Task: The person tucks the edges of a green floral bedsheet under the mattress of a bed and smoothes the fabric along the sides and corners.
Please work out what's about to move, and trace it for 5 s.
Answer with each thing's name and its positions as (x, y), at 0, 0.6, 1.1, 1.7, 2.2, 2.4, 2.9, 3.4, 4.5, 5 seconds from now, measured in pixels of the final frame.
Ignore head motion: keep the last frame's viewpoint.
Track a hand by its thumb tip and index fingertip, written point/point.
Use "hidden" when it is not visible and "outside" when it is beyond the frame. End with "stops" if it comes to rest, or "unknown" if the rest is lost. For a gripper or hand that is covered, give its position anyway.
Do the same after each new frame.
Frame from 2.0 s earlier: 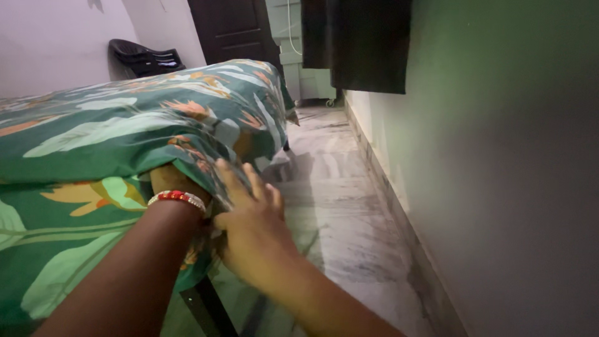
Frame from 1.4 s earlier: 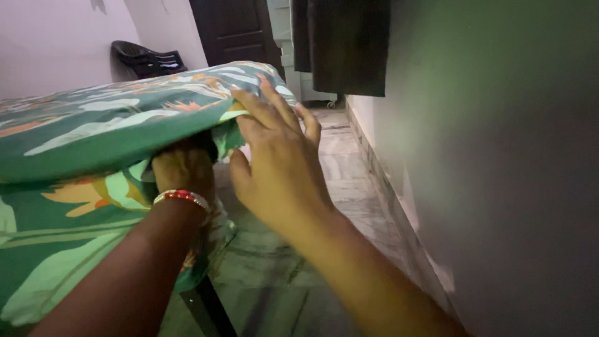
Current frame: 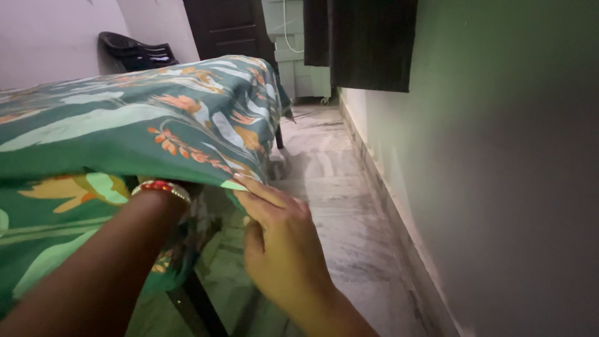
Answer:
green floral bedsheet: (126, 140) (122, 147) (105, 179) (105, 179) (105, 179) (105, 179) (105, 179) (116, 183) stops
left hand: (205, 147)/(198, 123) (216, 189)/(215, 162) (201, 244)/(187, 236) (195, 217)/(163, 144) (92, 173)/(153, 130) (104, 175)/(160, 138) (169, 250)/(164, 226) (181, 286)/(189, 259) (187, 299)/(194, 278) (178, 302)/(197, 278)
right hand: (256, 223)/(233, 189) (252, 222)/(232, 192) (236, 274)/(235, 218) (251, 252)/(262, 186) (350, 196)/(306, 163) (344, 200)/(295, 170) (248, 268)/(233, 240) (203, 312)/(191, 268) (203, 303)/(203, 260) (218, 295)/(228, 244)

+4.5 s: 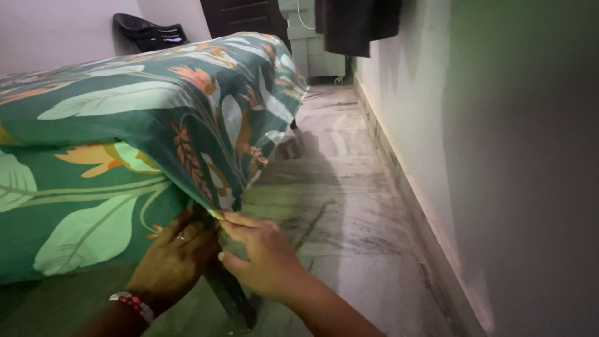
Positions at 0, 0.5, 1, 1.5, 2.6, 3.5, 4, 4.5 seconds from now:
left hand: (207, 257)/(213, 239) (199, 260)/(216, 239) (213, 242)/(226, 210) (217, 263)/(235, 237) (203, 259)/(223, 239) (219, 221)/(236, 184) (209, 228)/(222, 209) (191, 244)/(201, 217)
right hand: (222, 258)/(222, 220) (237, 251)/(244, 206) (232, 262)/(242, 213) (232, 263)/(242, 211) (230, 273)/(233, 223) (275, 234)/(268, 229) (262, 246)/(254, 240) (262, 249)/(252, 242)

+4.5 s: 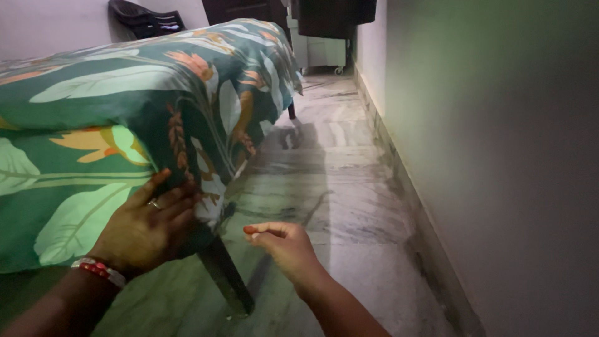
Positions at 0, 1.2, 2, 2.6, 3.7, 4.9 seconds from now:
green floral bedsheet: (139, 124) (171, 117) (125, 112) (118, 119) (135, 128) (136, 123)
left hand: (185, 232)/(195, 206) (166, 87)/(185, 70) (156, 54)/(173, 12) (153, 83)/outside (153, 81)/outside (143, 75)/outside
right hand: (256, 238)/(246, 231) (256, 98)/(251, 94) (154, 124)/(146, 97) (167, 114)/(164, 108) (176, 116)/(177, 122) (173, 114)/(182, 115)

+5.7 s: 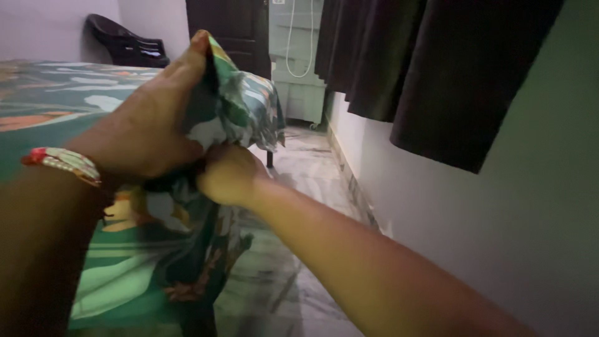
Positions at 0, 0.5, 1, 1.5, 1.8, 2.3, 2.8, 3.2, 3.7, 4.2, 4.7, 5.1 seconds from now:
green floral bedsheet: (150, 187) (147, 184) (146, 181) (147, 179) (149, 178) (143, 197) (145, 204) (137, 208) (81, 153) (119, 167) (114, 164) (121, 171)
left hand: (199, 147)/(199, 28) (195, 142)/(195, 23) (188, 138)/(188, 25) (184, 142)/(174, 27) (181, 144)/(173, 33) (206, 152)/(192, 51) (201, 153)/(182, 48) (199, 156)/(184, 48) (216, 185)/(201, 69) (146, 114)/(121, 69) (135, 117)/(124, 85) (155, 129)/(148, 109)
right hand: (200, 178)/(205, 173) (202, 169)/(202, 166) (195, 182)/(196, 177) (200, 171)/(202, 175) (195, 168)/(197, 168) (197, 173)/(198, 166) (199, 173)/(201, 162) (201, 155)/(212, 115) (206, 172)/(194, 157) (204, 163)/(202, 161) (202, 161)/(207, 170) (196, 174)/(200, 166)

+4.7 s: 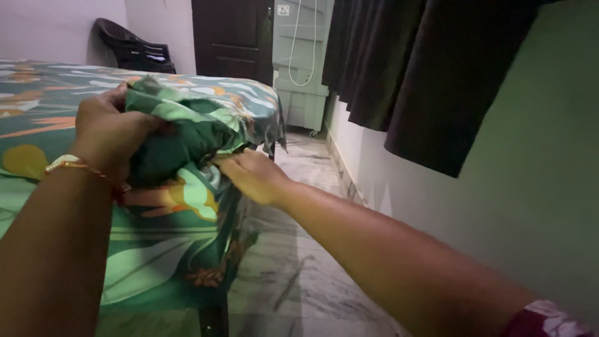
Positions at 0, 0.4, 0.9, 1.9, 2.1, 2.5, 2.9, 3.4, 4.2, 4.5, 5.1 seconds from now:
green floral bedsheet: (150, 164) (155, 170) (165, 185) (94, 163) (63, 165) (52, 172) (41, 180) (64, 173) (158, 180) (158, 181) (157, 174)
left hand: (171, 124)/(162, 97) (185, 134)/(179, 117) (194, 125)/(187, 92) (206, 142)/(190, 105) (189, 143)/(193, 128) (186, 145)/(192, 123) (184, 146)/(188, 128) (187, 147)/(189, 131) (189, 144)/(190, 132) (185, 141)/(190, 132) (183, 141)/(188, 128)
right hand: (223, 164)/(225, 171) (218, 175)/(220, 168) (193, 182)/(215, 193) (195, 197)/(201, 198) (203, 166)/(215, 193) (188, 184)/(215, 195) (158, 216)/(170, 210) (171, 212)/(185, 207) (206, 170)/(226, 174) (204, 182)/(214, 188) (231, 152)/(245, 169)

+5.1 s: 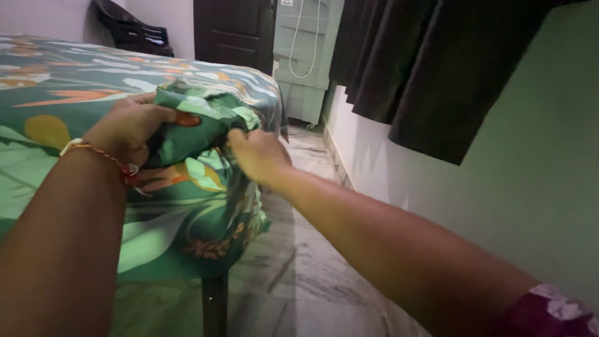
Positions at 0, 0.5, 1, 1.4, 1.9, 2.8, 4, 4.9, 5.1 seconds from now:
green floral bedsheet: (159, 150) (157, 155) (160, 159) (169, 151) (165, 153) (169, 150) (200, 169) (217, 159) (216, 163)
left hand: (186, 118)/(191, 106) (190, 122)/(193, 109) (185, 122)/(194, 111) (192, 124)/(194, 108) (196, 124)/(196, 104) (195, 125)/(195, 108) (223, 138)/(194, 61) (211, 148)/(225, 119) (201, 154)/(226, 135)
right hand: (232, 132)/(244, 151) (226, 129)/(234, 149) (208, 150)/(225, 162) (191, 168)/(208, 180) (175, 197)/(190, 167) (179, 210)/(178, 169) (232, 186)/(271, 117) (307, 168)/(295, 157) (314, 188)/(298, 166)

